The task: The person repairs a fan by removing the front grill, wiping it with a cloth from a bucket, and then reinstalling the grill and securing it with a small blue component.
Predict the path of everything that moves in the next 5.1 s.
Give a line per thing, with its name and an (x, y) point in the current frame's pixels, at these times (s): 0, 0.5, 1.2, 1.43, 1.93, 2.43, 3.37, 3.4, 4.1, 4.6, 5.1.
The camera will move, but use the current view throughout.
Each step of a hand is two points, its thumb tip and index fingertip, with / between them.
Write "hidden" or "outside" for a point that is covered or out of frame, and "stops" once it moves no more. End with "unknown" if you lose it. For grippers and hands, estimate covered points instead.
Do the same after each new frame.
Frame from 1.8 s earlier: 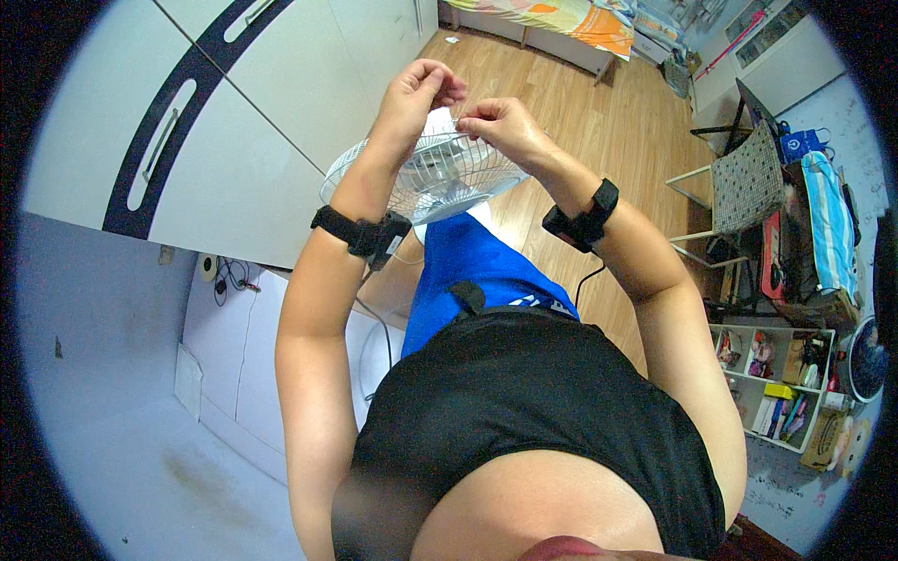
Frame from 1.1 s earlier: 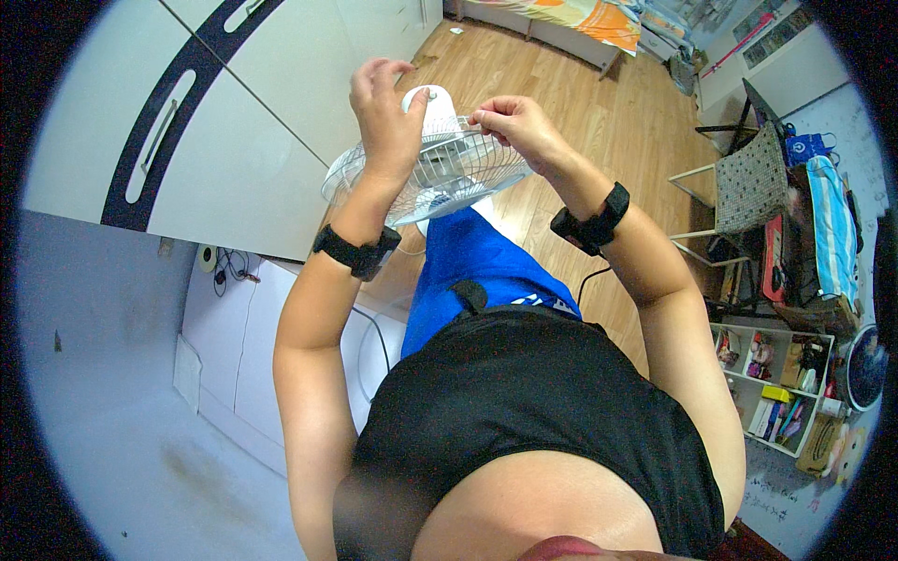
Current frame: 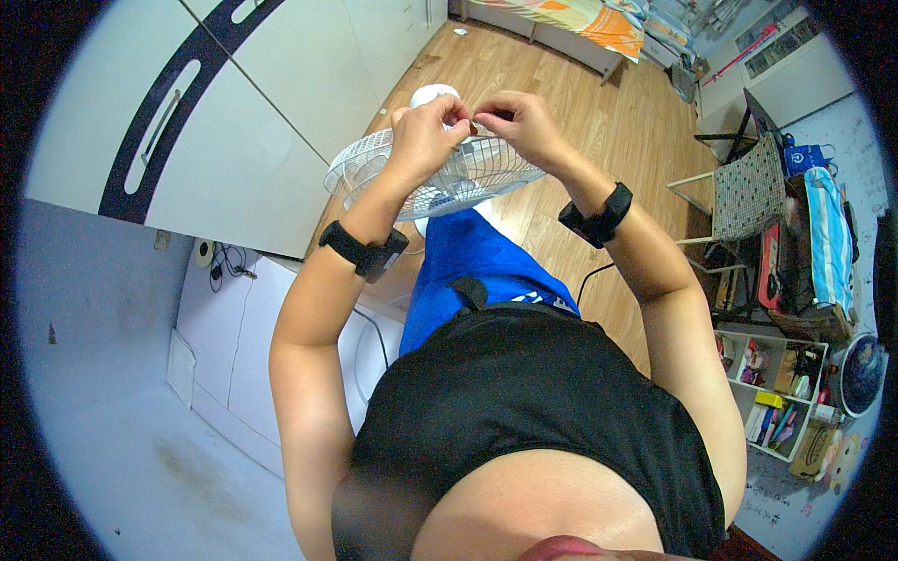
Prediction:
white wire front fan grill: (449, 182) (451, 181) (453, 180) (445, 181) (447, 178) (447, 195) (391, 221) (393, 220) (446, 194) (435, 201) (435, 201)
light blue plastic rim ring: hidden hidden hidden hidden hidden hidden (291, 383) (291, 383) (291, 383) (285, 353) (276, 366)
left hand: (466, 123)/(460, 118) (471, 131)/(464, 125) (451, 127)/(446, 124) (445, 129)/(442, 125) (446, 134)/(446, 127) (414, 195)/(401, 177) (337, 320)/(324, 319) (345, 332)/(333, 332) (430, 350)/(424, 353) (368, 331)/(355, 327) (337, 387)/(338, 382)
right hand: (477, 116)/(479, 118) (477, 118)/(477, 127) (487, 124)/(489, 126) (496, 127)/(497, 125) (505, 122)/(506, 119) (522, 141)/(521, 138) (559, 178)/(570, 123) (561, 177)/(572, 125) (600, 187)/(608, 161) (652, 201)/(664, 189) (643, 220)/(656, 205)

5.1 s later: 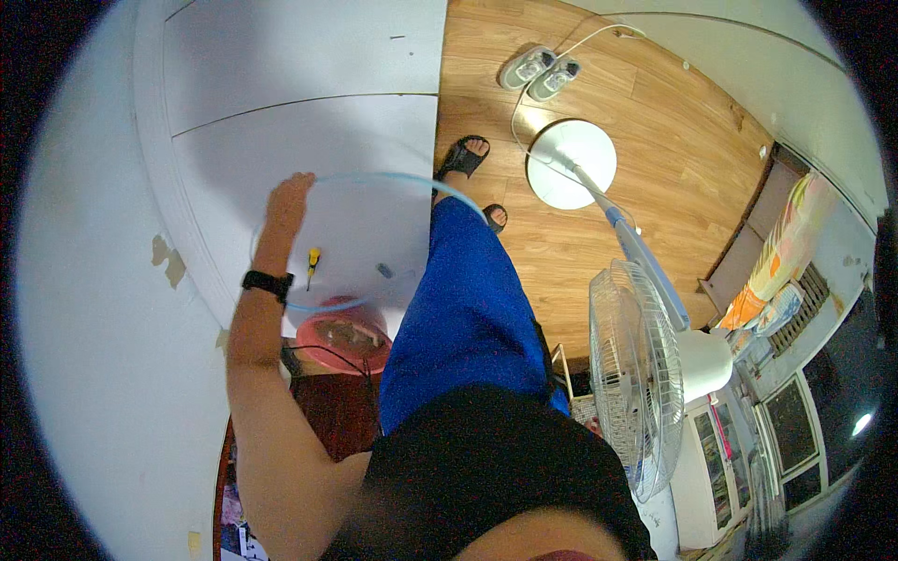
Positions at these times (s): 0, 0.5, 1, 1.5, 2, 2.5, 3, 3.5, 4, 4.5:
white wire front fan grill: (617, 379) (617, 379) (617, 379) (608, 392) (650, 343) (637, 366) (657, 340) (652, 337) (657, 337) (664, 329)
light blue plastic rim ring: (275, 210) (142, 88) (174, 71) (174, 71) hidden hidden hidden hidden hidden hidden
left hand: (302, 183)/(309, 174) (158, 111)/(144, 89) (471, 187)/(488, 140) (583, 214)/(617, 183) (593, 212)/(639, 207) (585, 237)/(622, 229) (597, 235)/(651, 207) (590, 240)/(638, 220) (599, 242)/(640, 217) (631, 204)/(666, 191)
right hand: (588, 422)/(598, 424) (591, 417)/(605, 418) (568, 402)/(584, 402) (568, 358)/(584, 361) (609, 350)/(618, 340) (600, 349)/(612, 337) (610, 359)/(625, 336) (610, 359)/(630, 333) (615, 360)/(635, 334) (602, 363)/(622, 342)

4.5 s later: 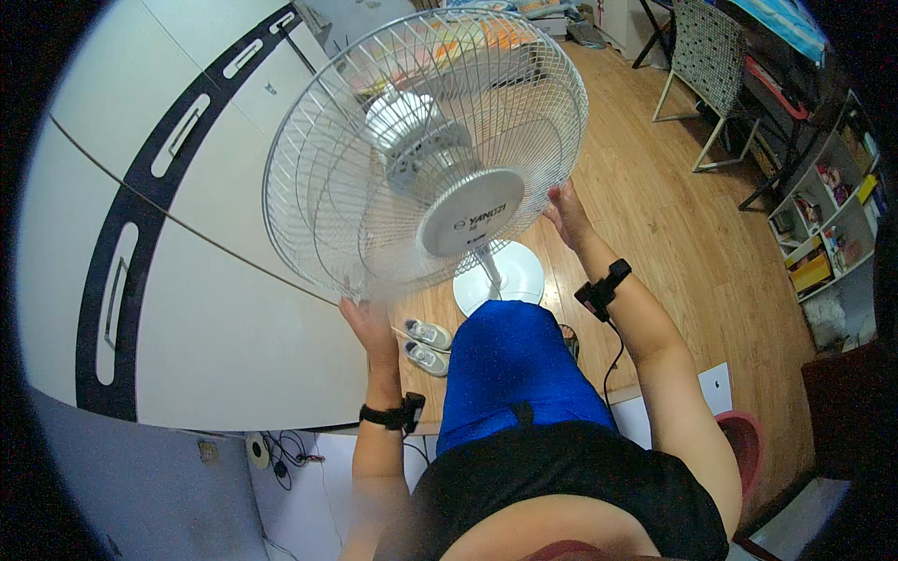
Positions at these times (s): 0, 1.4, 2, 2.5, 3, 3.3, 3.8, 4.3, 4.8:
white wire front fan grill: (442, 175) (437, 192) (440, 193) (439, 193) (440, 200) (439, 200) (438, 202) (432, 197) (420, 189)
left hand: (378, 296)/(350, 281) (378, 274)/(379, 262) (380, 276)/(379, 265) (405, 275)/(395, 264) (411, 274)/(400, 265) (411, 274)/(402, 265) (413, 274)/(400, 265) (408, 273)/(402, 268) (408, 274)/(402, 272)
right hand: (556, 184)/(550, 163) (554, 181)/(550, 171) (561, 176)/(547, 173) (557, 178)/(547, 175) (555, 175)/(545, 171) (557, 174)/(543, 172) (550, 177)/(540, 170) (550, 182)/(538, 174) (538, 179)/(535, 167)

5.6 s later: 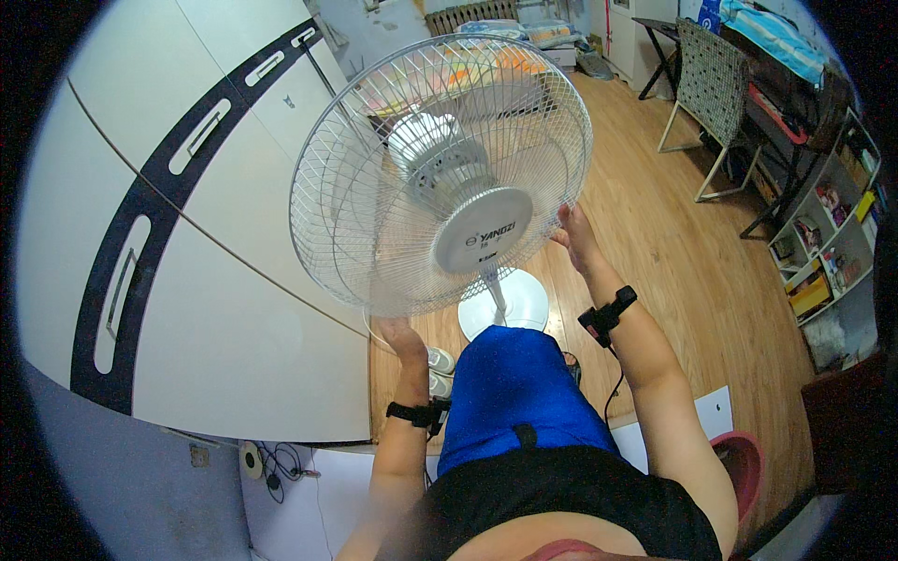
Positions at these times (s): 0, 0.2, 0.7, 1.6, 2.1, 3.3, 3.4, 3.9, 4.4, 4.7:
white wire front fan grill: (456, 196) (458, 197) (468, 180) (471, 184) (466, 185) (459, 191) (457, 190) (443, 183) (447, 211) (436, 209)
left hand: (389, 305)/(379, 290) (345, 304)/(334, 286) (314, 264)/(311, 251) (303, 248)/(303, 242) (299, 236)/(295, 227) (298, 233)/(294, 221) (299, 233)/(295, 220) (296, 230)/(291, 212) (255, 221)/(247, 207) (248, 216)/(242, 203)
right hand: (563, 202)/(554, 196) (564, 201)/(556, 197) (571, 195)/(556, 196) (572, 193)/(555, 194) (570, 195)/(555, 193) (563, 201)/(551, 195) (562, 202)/(551, 196) (552, 211)/(550, 202) (703, 249)/(694, 246) (740, 375)/(735, 365)

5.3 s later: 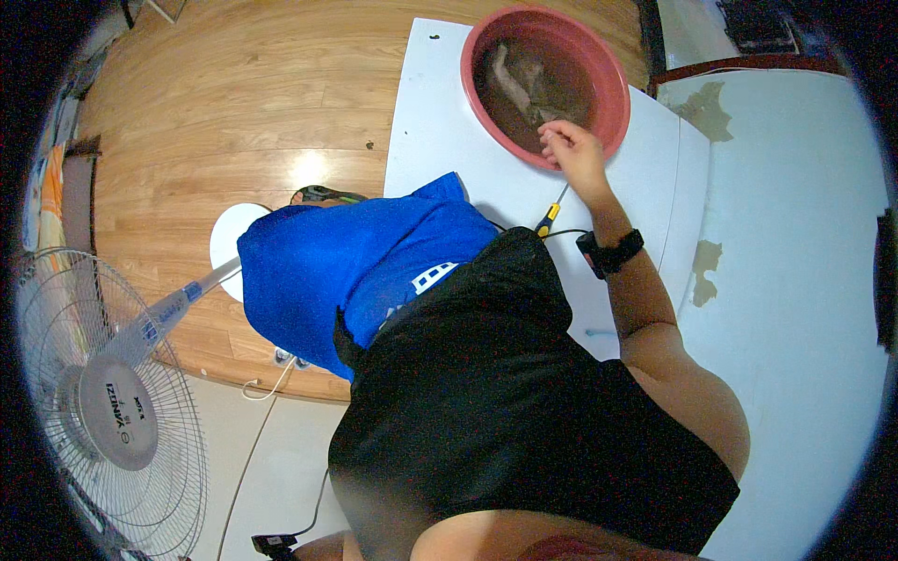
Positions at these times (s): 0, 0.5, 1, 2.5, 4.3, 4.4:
white wire front fan grill: (115, 410) (118, 405) (165, 434) (128, 399) stops
left hand: outside (179, 556)/(175, 560) (188, 538)/(183, 553) (516, 266)/(501, 274) (328, 423)/(316, 409) (318, 417)/(301, 402)
right hand: (544, 132)/(539, 128) (413, 154)/(417, 150) (165, 262)/(129, 254) (206, 297)/(178, 296) (482, 207)/(481, 198) (475, 196)/(474, 185)

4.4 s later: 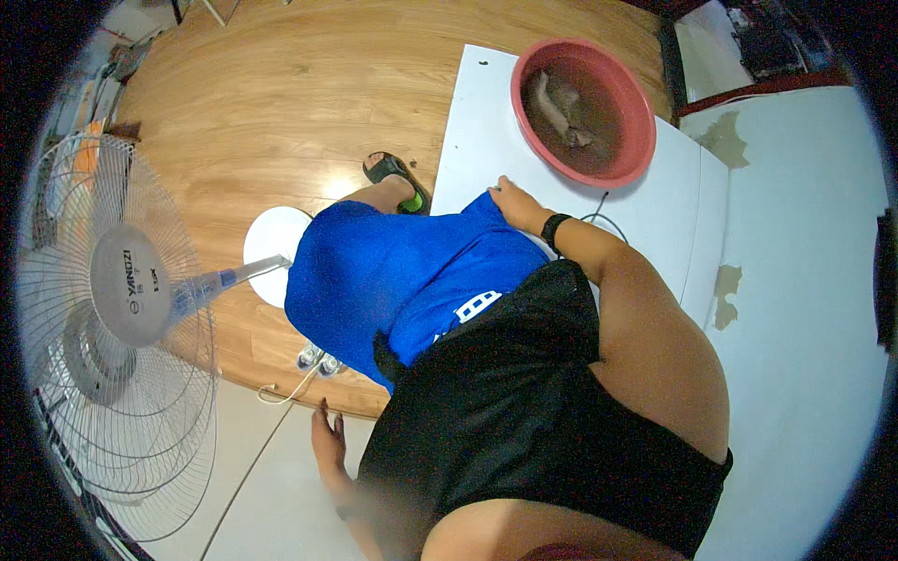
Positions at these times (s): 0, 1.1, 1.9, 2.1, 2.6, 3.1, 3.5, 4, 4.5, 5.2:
small blue thread spool: hidden (310, 228) (323, 220) (322, 227) (317, 243) (295, 232) (306, 232) (304, 234) (292, 265) (360, 295)
left hand: (339, 417)/(323, 401) (318, 246)/(317, 248) (253, 292)/(256, 287) (252, 295)/(255, 291) (282, 289)/(276, 283) (292, 249)/(301, 245) (303, 237)/(308, 236) (292, 248)/(300, 245) (283, 278)/(287, 273) (347, 301)/(348, 295)
right hand: (496, 202)/(495, 192) (326, 255)/(288, 228) (330, 230)/(319, 233) (330, 239)/(326, 236) (328, 248)/(313, 246) (305, 214)/(296, 204) (306, 222)/(297, 218) (296, 171)/(300, 178) (318, 134)/(323, 138) (393, 102)/(394, 100)

